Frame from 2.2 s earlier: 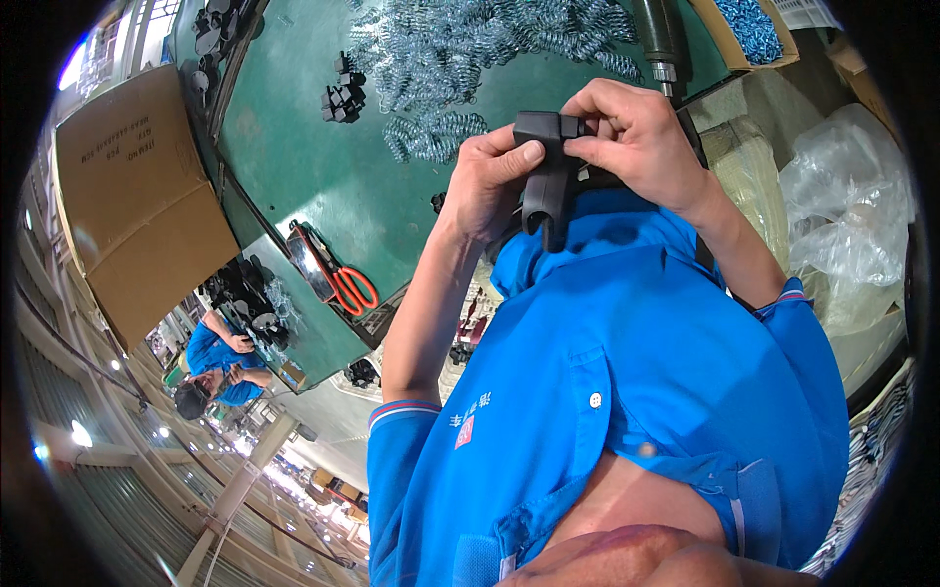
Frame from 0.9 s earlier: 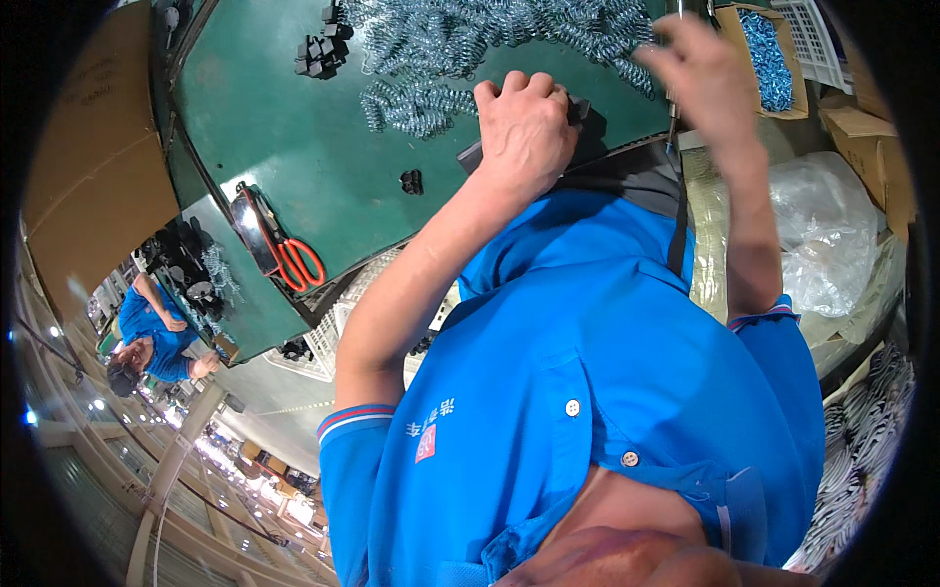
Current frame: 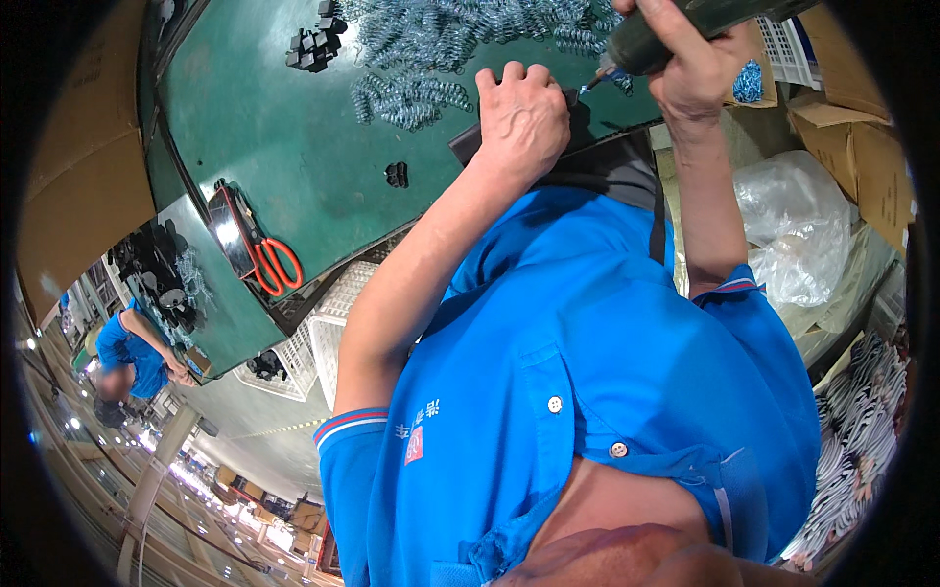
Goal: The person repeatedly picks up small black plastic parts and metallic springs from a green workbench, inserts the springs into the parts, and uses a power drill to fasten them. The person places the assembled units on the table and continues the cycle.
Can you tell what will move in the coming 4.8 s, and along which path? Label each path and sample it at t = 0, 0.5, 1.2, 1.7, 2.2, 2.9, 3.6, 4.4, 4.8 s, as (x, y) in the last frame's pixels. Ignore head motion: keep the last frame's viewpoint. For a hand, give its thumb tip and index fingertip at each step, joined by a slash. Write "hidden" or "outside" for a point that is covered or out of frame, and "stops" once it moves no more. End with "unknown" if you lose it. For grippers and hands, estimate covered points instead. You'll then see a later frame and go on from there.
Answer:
dark green electric screwdriver: (686, 22) (669, 20) (675, 24) (672, 22) (681, 20) outside (662, 23) stops
black plastic wheel housing: (470, 142) (468, 144) (468, 147) (467, 148) (468, 149) (495, 141) hidden hidden hidden
black plastic wheel housing: hidden hidden hidden hidden hidden hidden hidden (471, 123) (539, 101)
left hand: (557, 114)/(545, 95) (558, 116)/(547, 96) (559, 115)/(548, 98) (559, 114)/(549, 99) (553, 114)/(549, 94) (491, 160)/(474, 132) outside (481, 68)/(451, 65) (411, 40)/(390, 37)
right hand: outside (621, 0)/outside (606, 28)/(613, 10) (600, 32)/(610, 17) (580, 81)/(559, 29) (658, 41)/(691, 13) (733, 58)/(739, 59) (743, 57)/(747, 53) (752, 114)/(749, 109)

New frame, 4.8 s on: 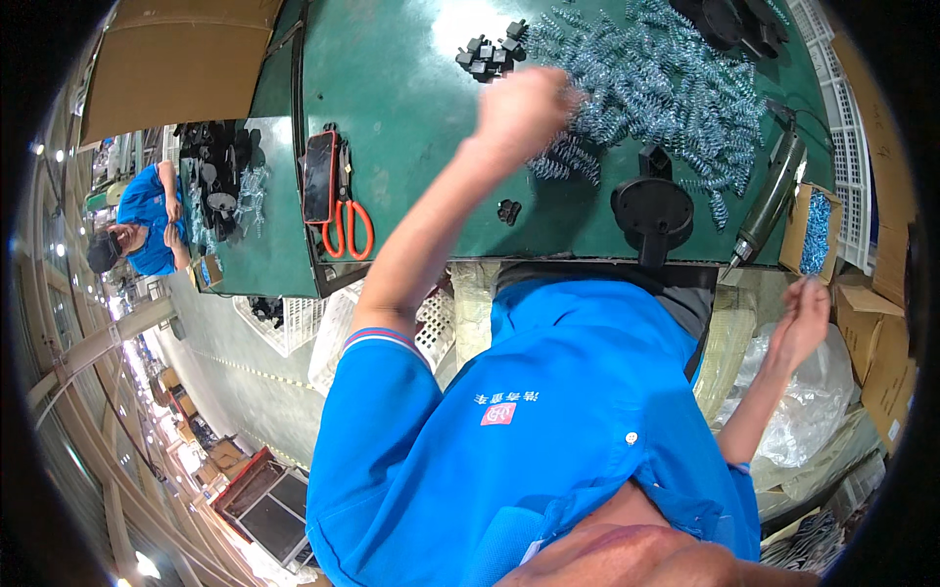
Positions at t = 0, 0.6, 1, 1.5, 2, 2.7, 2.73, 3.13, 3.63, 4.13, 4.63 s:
black plastic wheel housing: (652, 210) (652, 210) (652, 210) (652, 210) (652, 210) (652, 210) (652, 210) (661, 214) (665, 211) (661, 208) (644, 269)
small black plastic cap: hidden (478, 74) (560, 143) (574, 159) (619, 173) (635, 166) (636, 166) (658, 160) (686, 152) (674, 156) (655, 209)
metal coil spring: hidden hidden hidden hidden (725, 154) (660, 155) (657, 155) (660, 155) (664, 155) hidden hidden
left hand: (577, 101)/(557, 86) (475, 83)/(472, 74) (560, 150)/(561, 136) (583, 166)/(586, 153) (626, 184)/(627, 165) (639, 181)/(633, 149) (639, 183)/(634, 146) (647, 216)/(652, 135) (658, 191)/(636, 142) (647, 167)/(641, 150) (642, 225)/(647, 193)
right hand: (807, 282)/(806, 278) (716, 287)/(726, 277) (716, 285)/(722, 275) (737, 274)/(751, 267) (722, 167)/(720, 155) (662, 162)/(668, 141) (663, 163)/(668, 138) (671, 225)/(655, 195) (686, 166)/(689, 142) (667, 164)/(678, 152) (665, 224)/(677, 210)

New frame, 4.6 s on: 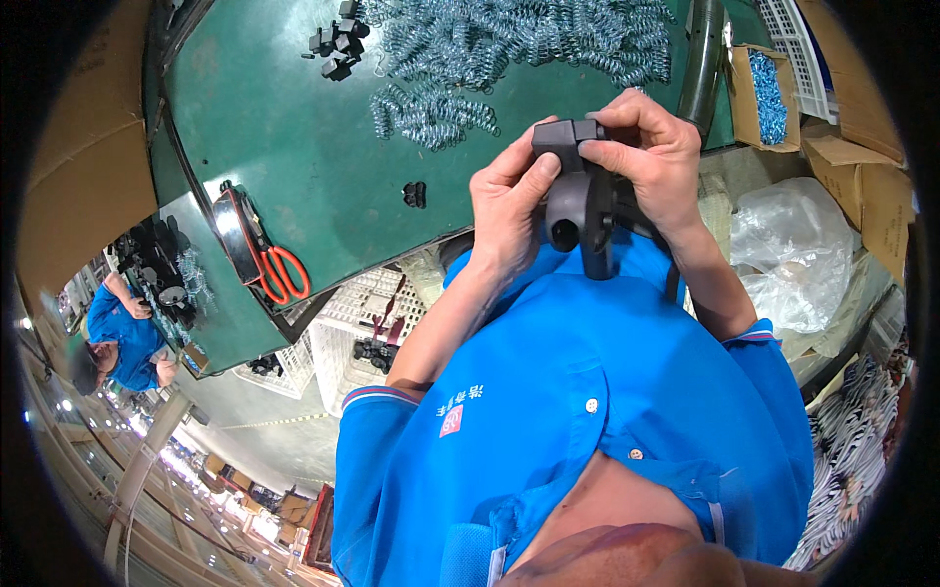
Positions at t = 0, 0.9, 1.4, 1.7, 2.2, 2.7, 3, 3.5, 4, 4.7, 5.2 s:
dark green electric screwdriver: (703, 66) (703, 66) (703, 66) (706, 71) (782, 94) (692, 132) (713, 135) (734, 145) (764, 93) (739, 66) (730, 67)
black plastic wheel housing: (579, 203) (569, 149) (572, 130) (480, 165) (490, 164) (494, 163) (494, 164) (501, 164) (498, 161) (497, 165) (493, 169)
small black plastic cap: (564, 135) (576, 125) (580, 119) (583, 116) (595, 115) (599, 116) (598, 117) (603, 117) (603, 115) (601, 120) (601, 123)
small blue screw: (672, 186) (672, 186) (672, 186) (667, 185) (681, 222) (664, 262) (709, 280) (754, 299) (617, 156) (585, 121) (591, 116)
left hand: (555, 159)/(551, 119) (576, 147)/(567, 106) (573, 139)/(563, 105) (580, 136)/(570, 101) (586, 135)/(575, 106) (584, 134)/(574, 106) (584, 136)/(574, 105) (590, 136)/(580, 108) (589, 133)/(577, 108) (588, 131)/(578, 114) (582, 133)/(576, 119)
right hand: (582, 148)/(590, 127) (597, 128)/(588, 117) (678, 108)/(713, 88) (673, 87)/(711, 67) (809, 132)/(756, 26) (712, 94)/(673, 113) (706, 138)/(690, 148) (732, 158)/(731, 166) (753, 89)/(756, 6) (691, 46)/outside (624, 89)/outside

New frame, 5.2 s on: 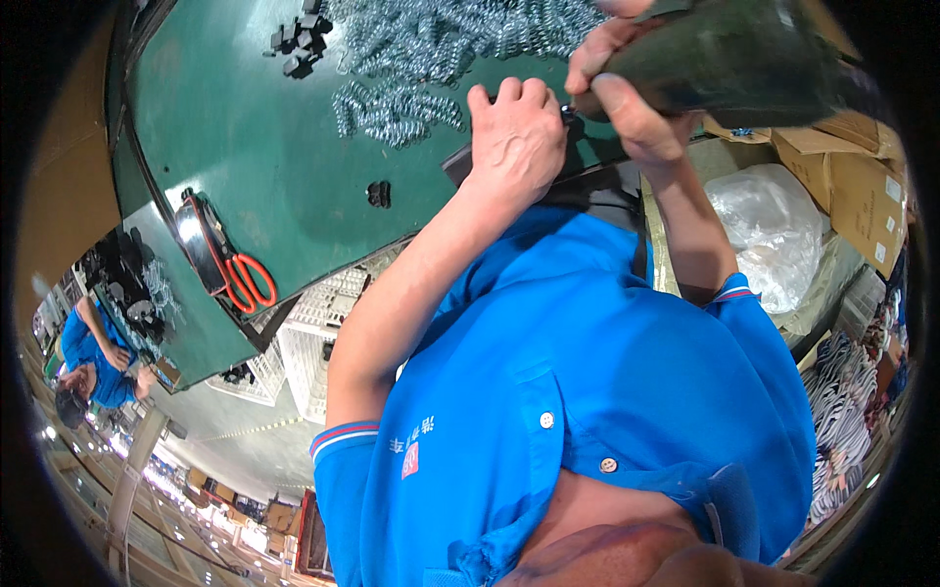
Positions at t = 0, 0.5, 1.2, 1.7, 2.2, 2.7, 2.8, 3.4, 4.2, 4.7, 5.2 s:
dark green electric screwdriver: (712, 65) outside (681, 53) stops
black plastic wheel housing: (460, 164) (521, 114) (321, 286) hidden hidden hidden hidden hidden hidden hidden hidden
black plastic wheel housing: hidden hidden hidden hidden hidden (456, 94) (510, 144) (554, 143) stops
small black plastic cap: (570, 116) (529, 108) hidden hidden hidden hidden hidden hidden hidden hidden hidden
small blue screw: hidden hidden hidden hidden (737, 136) (646, 183) (633, 176) (631, 167) (634, 163) (635, 159) (635, 169)
left hand: (551, 127)/(545, 113) (532, 130)/(517, 107) (322, 293)/(306, 286) (260, 178)/(219, 158) outside (382, 101)/(405, 50) (436, 141)/(477, 95) (475, 71)/(500, 49) (604, 82)/(598, 69) (601, 87)/(606, 80) (540, 47)/(533, 45)
right hand: (601, 84)/outside (654, 22)/outside (738, 71)/(737, 54) (735, 73)/(743, 79) (728, 136)/(736, 139) (654, 183)/(645, 186) (642, 177)/(631, 181) (631, 167)/(621, 171) (635, 167)/(627, 169) (634, 164)/(625, 165) (664, 155)/(664, 154)

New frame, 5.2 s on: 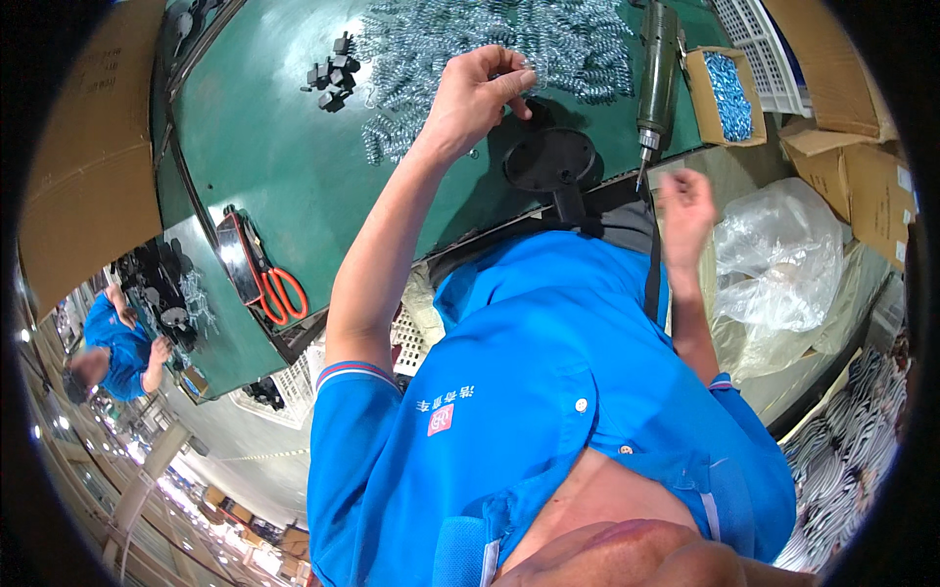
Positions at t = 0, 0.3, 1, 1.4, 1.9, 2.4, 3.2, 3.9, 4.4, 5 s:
small black plastic cap: hidden hidden hidden hidden hidden hidden (375, 18) (544, 118) (549, 125) (558, 100)
metal coil spring: (527, 76) (551, 51) (513, 63) (514, 76) (537, 99) (539, 105) hidden hidden hidden hidden
metal coil spring: hidden (563, 49) (561, 69) (521, 71) (537, 81) (569, 43) hidden hidden hidden hidden
left hand: (535, 77)/(531, 76) (546, 71)/(535, 55) (517, 71)/(527, 58) (523, 92)/(517, 83) (521, 96)/(526, 94) (547, 115)/(539, 96) (564, 109)/(551, 100) (522, 135)/(533, 118) (505, 138)/(515, 126) (552, 141)/(520, 108)
right hand: (663, 170)/(665, 170) (564, 66)/(556, 54) (558, 56)/(558, 58) (522, 74)/(521, 66) (544, 70)/(540, 72) (558, 32)/(560, 27) (386, 20)/(366, 12) (545, 135)/(532, 104) (558, 133)/(550, 101) (550, 105)/(549, 84)

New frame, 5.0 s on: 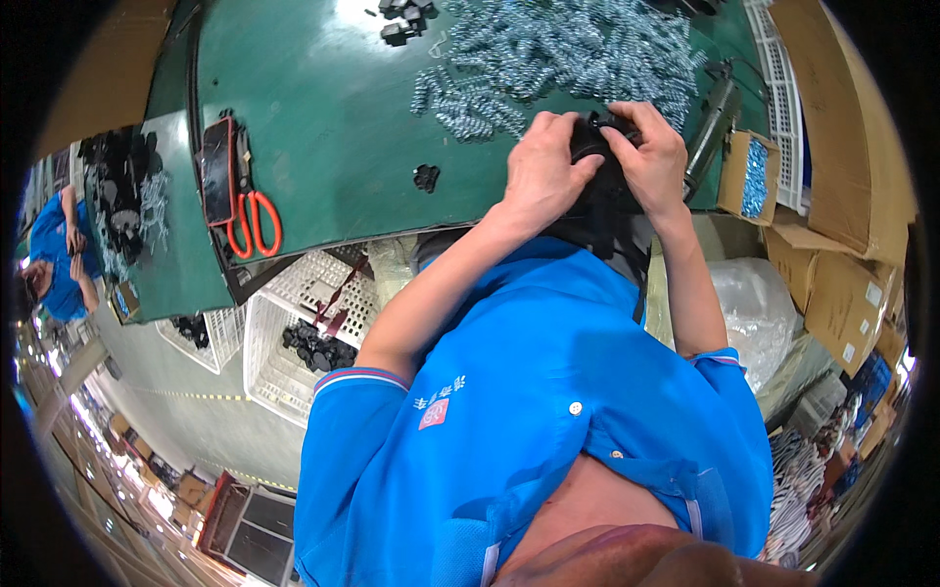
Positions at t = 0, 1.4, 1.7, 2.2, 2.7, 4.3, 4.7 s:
dark green electric screwdriver: (712, 132) (712, 132) (712, 132) (712, 132) (704, 142) (766, 166) (761, 161)
black plastic wheel housing: (602, 173) (624, 201) (592, 171) (580, 182) (570, 166) (494, 164) (496, 165)
small black plastic cap: (617, 126) hidden (607, 150) (602, 161) (602, 159) (608, 172) (610, 172)
small blue screw: hidden hidden hidden hidden (647, 227) (660, 178) (652, 174)
left hand: (596, 161)/(576, 118) (624, 190)/(615, 176) (605, 173)/(609, 140) (589, 175)/(598, 143) (591, 181)/(603, 145) (595, 183)/(598, 163) (598, 183)/(600, 161)
right hand: (609, 128)/(614, 109) (641, 183)/(642, 157) (620, 173)/(622, 155) (610, 175)/(611, 154) (689, 139)/(750, 131) (740, 137)/(744, 117) (728, 133)/(735, 114)

